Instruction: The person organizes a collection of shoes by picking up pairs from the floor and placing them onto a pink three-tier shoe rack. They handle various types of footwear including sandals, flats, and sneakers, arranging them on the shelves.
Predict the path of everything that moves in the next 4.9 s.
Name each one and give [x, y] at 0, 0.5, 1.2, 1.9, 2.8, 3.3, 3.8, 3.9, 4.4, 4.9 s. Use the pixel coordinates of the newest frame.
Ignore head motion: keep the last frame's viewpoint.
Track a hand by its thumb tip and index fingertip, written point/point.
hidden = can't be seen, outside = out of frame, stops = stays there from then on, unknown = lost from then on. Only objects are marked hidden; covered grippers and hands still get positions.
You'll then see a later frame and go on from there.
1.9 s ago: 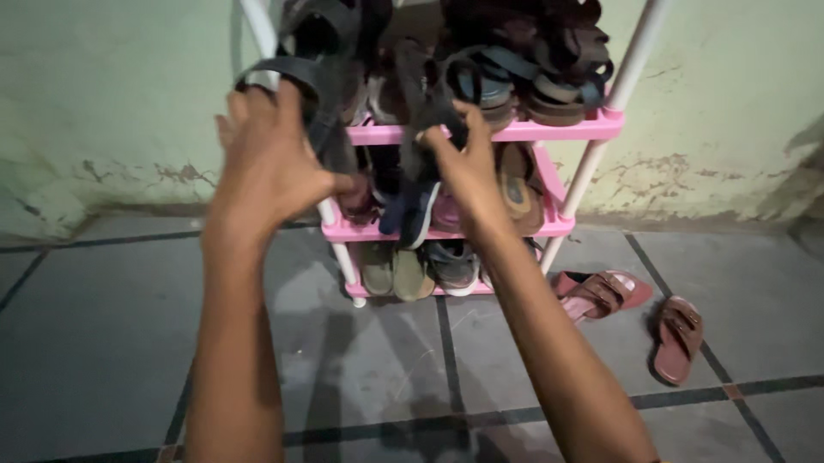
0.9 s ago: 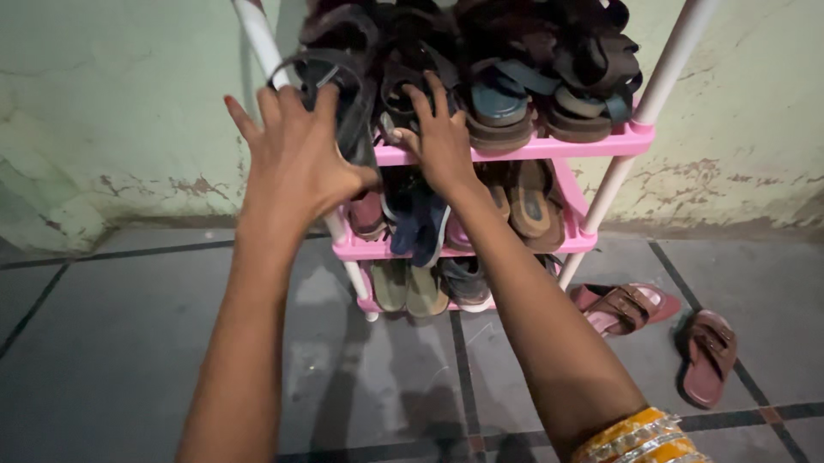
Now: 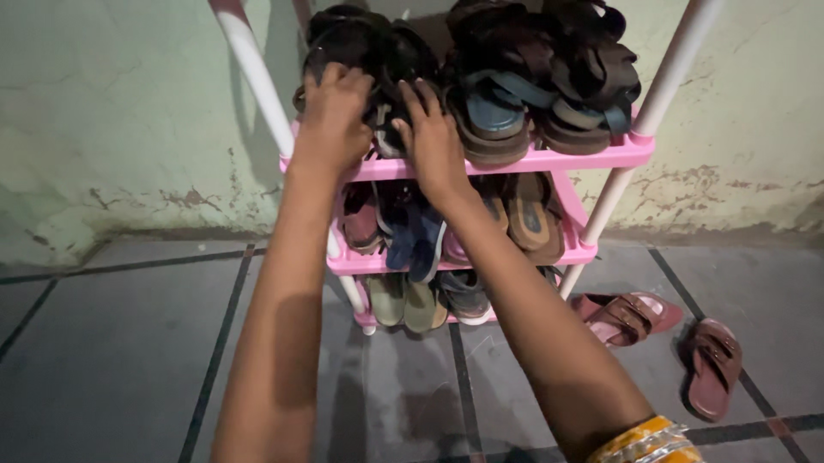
black strapped sandal: [406, 75] [402, 73] [404, 117] stops
mauve double-buckle sandal: [623, 320] [623, 320] [623, 320] [623, 320] [648, 323] [662, 334] [655, 306] [643, 310] [625, 344] [647, 386]
mauve double-buckle sandal: [713, 368] [713, 368] [713, 368] [713, 368] [722, 350] [708, 342] [711, 324] [701, 329] [693, 348] [699, 375]
left hand: [360, 125]/[368, 85] [364, 129]/[356, 71] [605, 287]/[618, 271] [585, 375]/[584, 362] [667, 362]/[673, 340] [673, 352]/[671, 318] [697, 342]/[680, 300] [687, 331]/[674, 302] [661, 354]/[668, 328] [652, 368]/[667, 345]
right hand: [395, 119]/[403, 77] [434, 145]/[409, 88] [604, 293]/[605, 263] [636, 385]/[635, 378] [667, 372]/[687, 353] [713, 348]/[709, 351] [693, 331]/[687, 329] [692, 330]/[681, 328] [675, 354]/[670, 310] [662, 378]/[661, 352]

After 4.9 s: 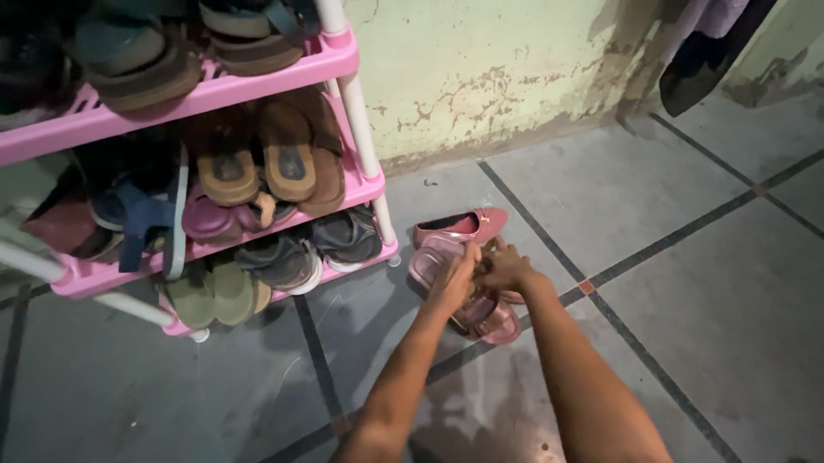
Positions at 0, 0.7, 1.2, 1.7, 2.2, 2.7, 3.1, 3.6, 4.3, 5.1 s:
mauve double-buckle sandal: [463, 296] [404, 269] [383, 243] [330, 243] [267, 208] [150, 240] [97, 246] outside outside [13, 270]
mauve double-buckle sandal: [496, 273] [454, 256] [405, 189] [364, 170] [339, 236] [252, 217] [257, 200] [170, 149] [245, 61] [343, 185]
left hand: [468, 277]/[474, 252] [445, 241]/[440, 213] [398, 212]/[380, 185] [380, 211]/[373, 195] [344, 221]/[343, 219] [267, 187]/[233, 179] [260, 189]/[205, 170] [203, 178]/[115, 174] [186, 158]/[104, 142] outside
right hand: [479, 283]/[478, 259] [461, 233]/[459, 225] [395, 187]/[393, 181] [375, 183]/[370, 175] [316, 213]/[310, 215] [292, 165]/[229, 121] [290, 148]/[284, 104] [301, 210]/[302, 181] [346, 85]/[333, 57] [403, 188]/[396, 185]

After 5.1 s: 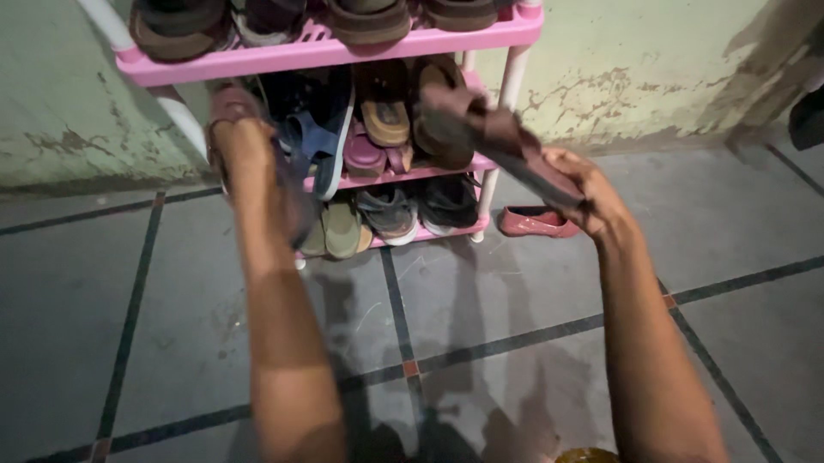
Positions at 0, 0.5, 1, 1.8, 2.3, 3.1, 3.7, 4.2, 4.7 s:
mauve double-buckle sandal: [255, 161] [290, 278] [293, 267] [307, 263] [316, 264] [308, 238] [306, 227] [295, 214] [293, 216]
mauve double-buckle sandal: [505, 144] [420, 240] [348, 225] [348, 212] [354, 204] [347, 209] stops
left hand: [240, 122]/[223, 118] [290, 246]/[279, 238] [303, 255]/[292, 248] [323, 259]/[319, 263] [332, 253]/[329, 257] [334, 232]/[308, 217] [323, 232]/[285, 219] [307, 200]/[290, 186] [308, 212]/[292, 199]
right hand: [553, 158]/[544, 155] [453, 225]/[444, 224] [367, 235]/[371, 224] [354, 210]/[361, 188] [358, 207]/[374, 199] [331, 271]/[325, 265] [324, 262]/[318, 245] [356, 260]/[352, 249] [374, 254]/[370, 253]

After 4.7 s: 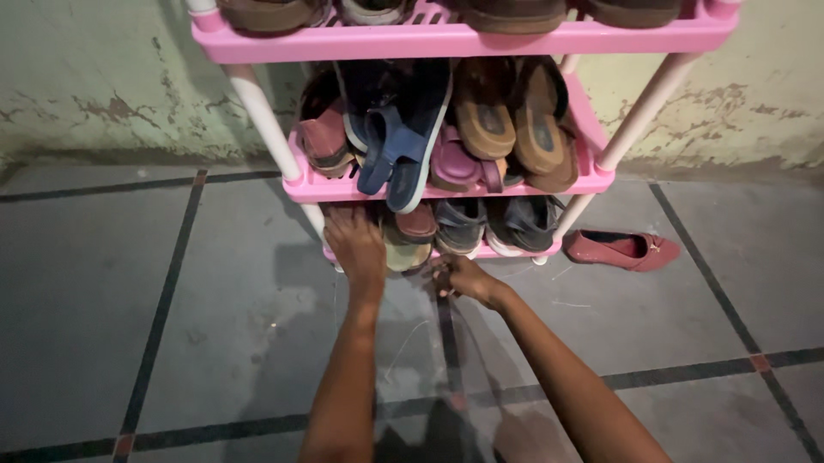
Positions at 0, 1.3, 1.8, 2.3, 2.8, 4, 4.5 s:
glossy pink flat shoe: [622, 250] [622, 250] [622, 250] [622, 250] [622, 250] [613, 278] [679, 254]
left hand: [372, 222]/[356, 205] [417, 240]/[396, 208] [521, 322]/[505, 308] [591, 301]/[577, 282] [589, 271]/[602, 246] [586, 268]/[590, 273] [717, 291]/[693, 289]
right hand: [440, 277]/[433, 272] [500, 277]/[490, 269] [534, 300]/[532, 295] [609, 309]/[603, 305] [645, 327]/[635, 322] [677, 316]/[672, 313] [710, 265]/[708, 276]

